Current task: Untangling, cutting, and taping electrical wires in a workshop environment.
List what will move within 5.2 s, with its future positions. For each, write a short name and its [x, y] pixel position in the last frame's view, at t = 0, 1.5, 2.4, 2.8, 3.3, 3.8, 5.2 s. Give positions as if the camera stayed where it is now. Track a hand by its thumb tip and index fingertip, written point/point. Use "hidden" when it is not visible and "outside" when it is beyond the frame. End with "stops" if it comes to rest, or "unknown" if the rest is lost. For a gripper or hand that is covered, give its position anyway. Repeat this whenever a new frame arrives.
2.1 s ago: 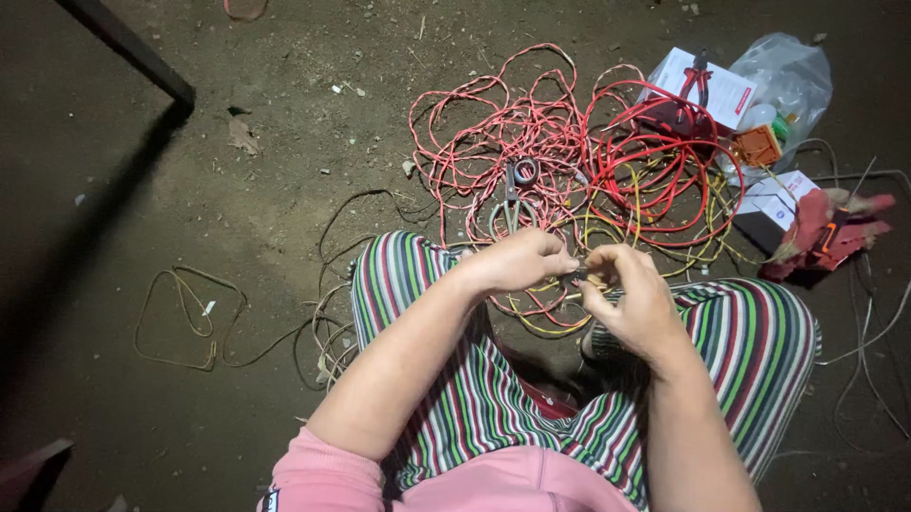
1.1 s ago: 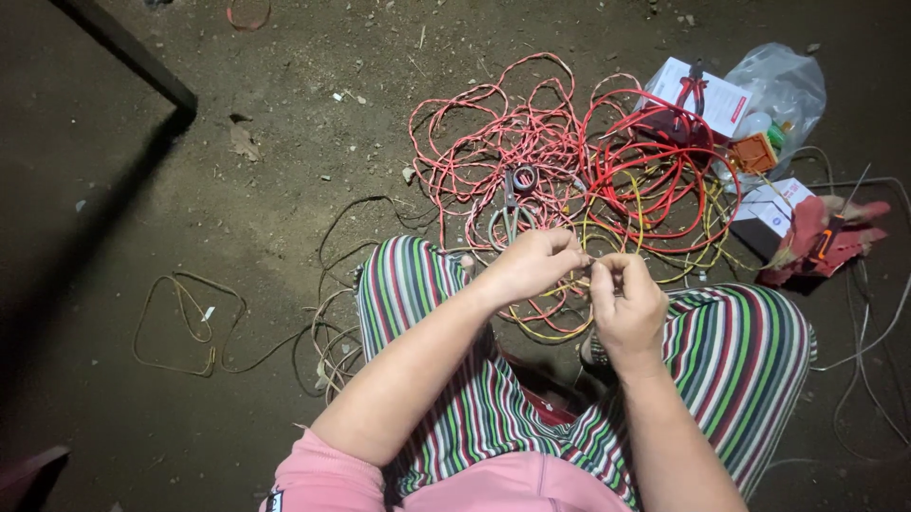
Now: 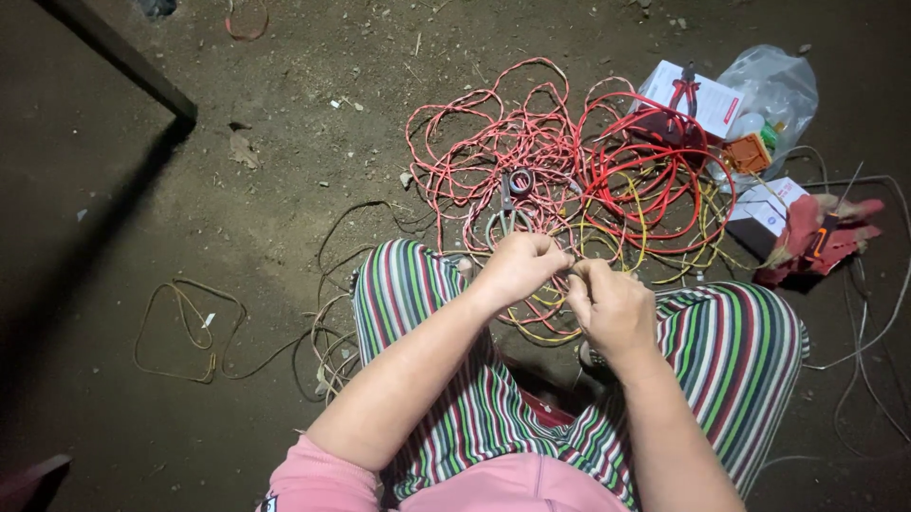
left hand: [563, 263]/[555, 273] [567, 266]/[567, 261] [571, 253]/[571, 260] [576, 270]/[565, 275] [572, 291]/[563, 287] [569, 282]/[563, 273] [573, 279]/[572, 274]
right hand: [571, 276]/[580, 275] [590, 266]/[591, 267] [579, 275]/[583, 273] [590, 277]/[577, 256] [581, 279]/[583, 275] [586, 278]/[588, 293] [594, 267]/[589, 266]

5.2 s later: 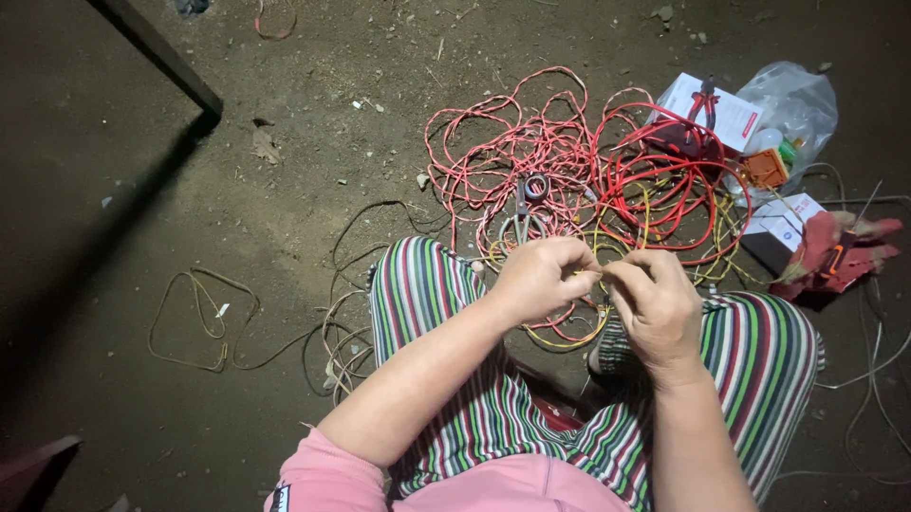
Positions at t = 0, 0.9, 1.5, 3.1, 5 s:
thin yellow wire: [595, 290] [606, 323] [594, 317] [547, 275] [489, 338]
left hand: [588, 282]/[588, 277] [609, 315]/[600, 303] [610, 290]/[606, 287] [521, 151]/[524, 148] [538, 251]/[539, 235]
right hand: [609, 271]/[605, 270] [629, 300]/[627, 316] [631, 285]/[624, 307] outside/[387, 431] [582, 241]/[578, 248]

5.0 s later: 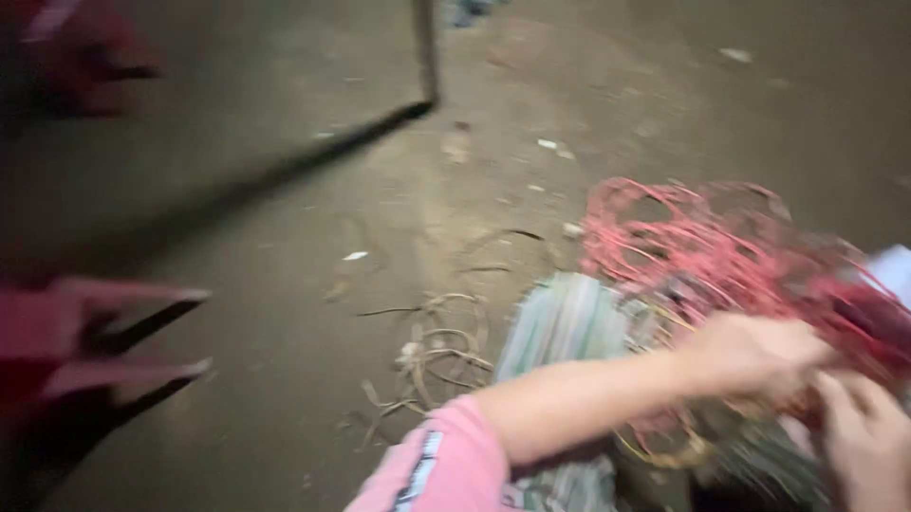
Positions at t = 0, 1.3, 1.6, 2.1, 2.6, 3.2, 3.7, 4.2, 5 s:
thin yellow wire: [683, 434] [852, 409] [841, 409] [835, 411] [828, 408] [830, 420] [828, 421] [836, 413] [835, 411]
left hand: [793, 379]/[801, 363] [835, 386]/[835, 381] [829, 392]/[832, 385] [831, 402]/[830, 394] [827, 391]/[829, 387] [833, 413]/[827, 404] [842, 412]/[842, 396] [835, 399]/[823, 387] [852, 397]/[825, 381]
right hand: [832, 391]/[818, 395] [882, 402]/[883, 396] [873, 411]/[865, 411] [868, 401]/[869, 406] [854, 415]/[858, 429] [855, 408]/[869, 433] [853, 411]/[873, 443] [881, 421]/[860, 392] [851, 399]/[859, 401]

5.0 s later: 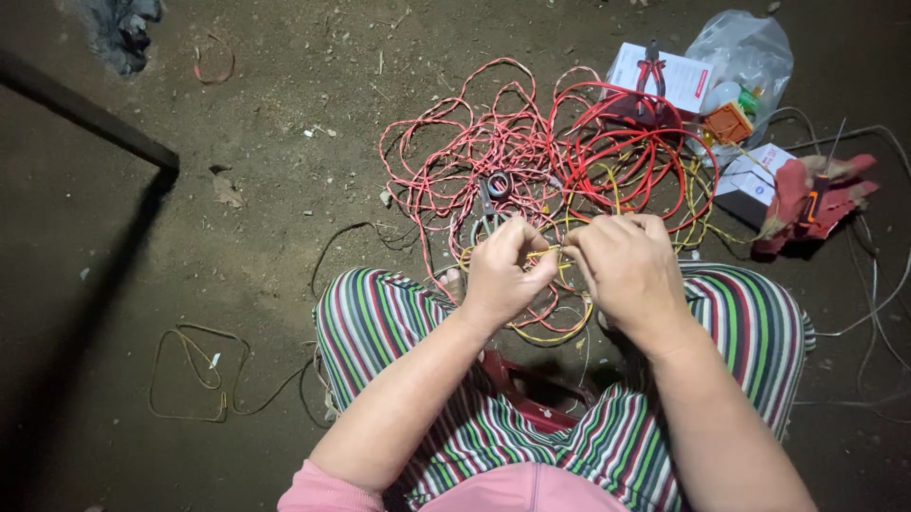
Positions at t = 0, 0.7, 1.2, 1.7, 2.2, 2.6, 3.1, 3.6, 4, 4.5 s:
left hand: [563, 249]/[541, 249] [555, 248]/[552, 246] [554, 250]/[549, 247] [551, 250]/[547, 248] [553, 257]/[549, 255] [555, 268]/[548, 265] [560, 266]/[555, 262] [548, 251]/[546, 243] [549, 251]/[547, 244] [551, 263]/[549, 255]
right hand: [564, 251]/[572, 246] [572, 252]/[580, 253] [575, 254]/[559, 229] [574, 249]/[569, 241] [557, 262]/[567, 249] [565, 266]/[569, 253] [563, 244]/[579, 262] [580, 246]/[569, 243] [578, 252]/[556, 248] [568, 248]/[552, 241]

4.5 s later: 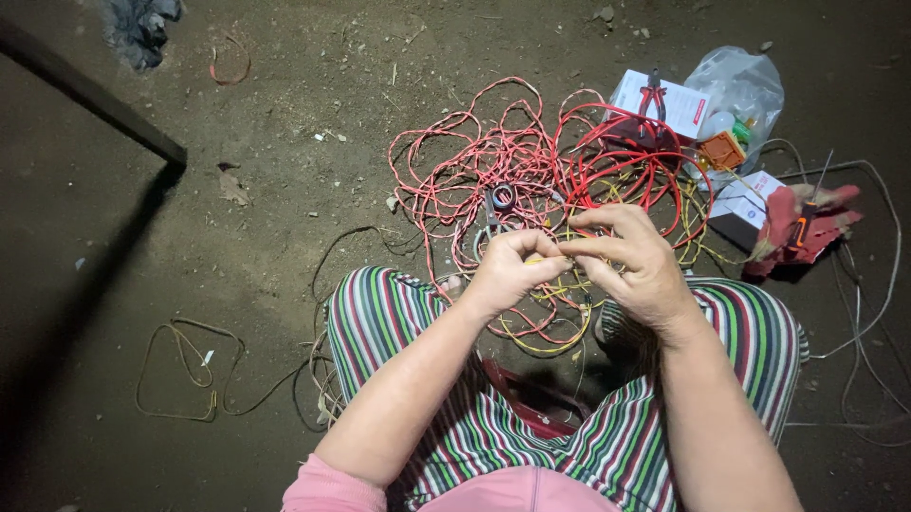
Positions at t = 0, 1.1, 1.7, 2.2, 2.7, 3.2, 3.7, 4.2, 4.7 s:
left hand: [559, 270]/[557, 263] [556, 257]/[552, 254] [562, 255]/[555, 254] [557, 249]/[555, 248] [554, 249]/[552, 249] [571, 264]/[559, 264] [577, 272]/[566, 274] [570, 264]/[561, 260] [567, 264]/[556, 261]
right hand: [580, 255]/[565, 247] [585, 248]/[573, 233] [573, 246]/[582, 246] [589, 255]/[591, 230] [576, 247]/[580, 245] [562, 257]/[575, 252] [588, 262]/[586, 271] [579, 265]/[572, 249] [568, 257]/[579, 257]

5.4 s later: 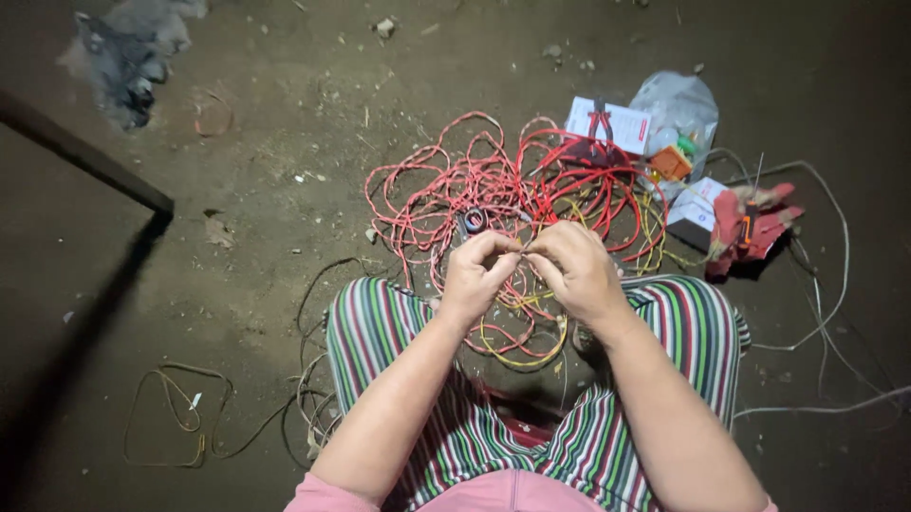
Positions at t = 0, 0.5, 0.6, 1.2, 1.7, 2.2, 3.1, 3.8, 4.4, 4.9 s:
thin yellow wire: [527, 287] [518, 314] [514, 311] [535, 292] [524, 281] [495, 270] hidden [460, 294] [490, 323] [509, 326]
black electrical tape roll: [474, 220] [474, 220] [474, 220] [474, 220] [474, 220] [474, 220] [473, 211] [454, 195] [465, 274] [478, 273]
left hand: [516, 258]/[520, 251] [503, 262]/[505, 253] [498, 254]/[501, 247] [513, 262]/[520, 254] [518, 283]/[519, 270] [495, 295]/[496, 292] unknown
right hand: [530, 257]/[529, 252] [517, 262]/[518, 255] [512, 258]/[513, 249] [521, 261]/[527, 254] [519, 263]/[534, 263] [495, 269]/[496, 271] [479, 224]/[488, 211] [466, 199]/[455, 179] [493, 272]/[478, 240] [504, 271]/[502, 267]

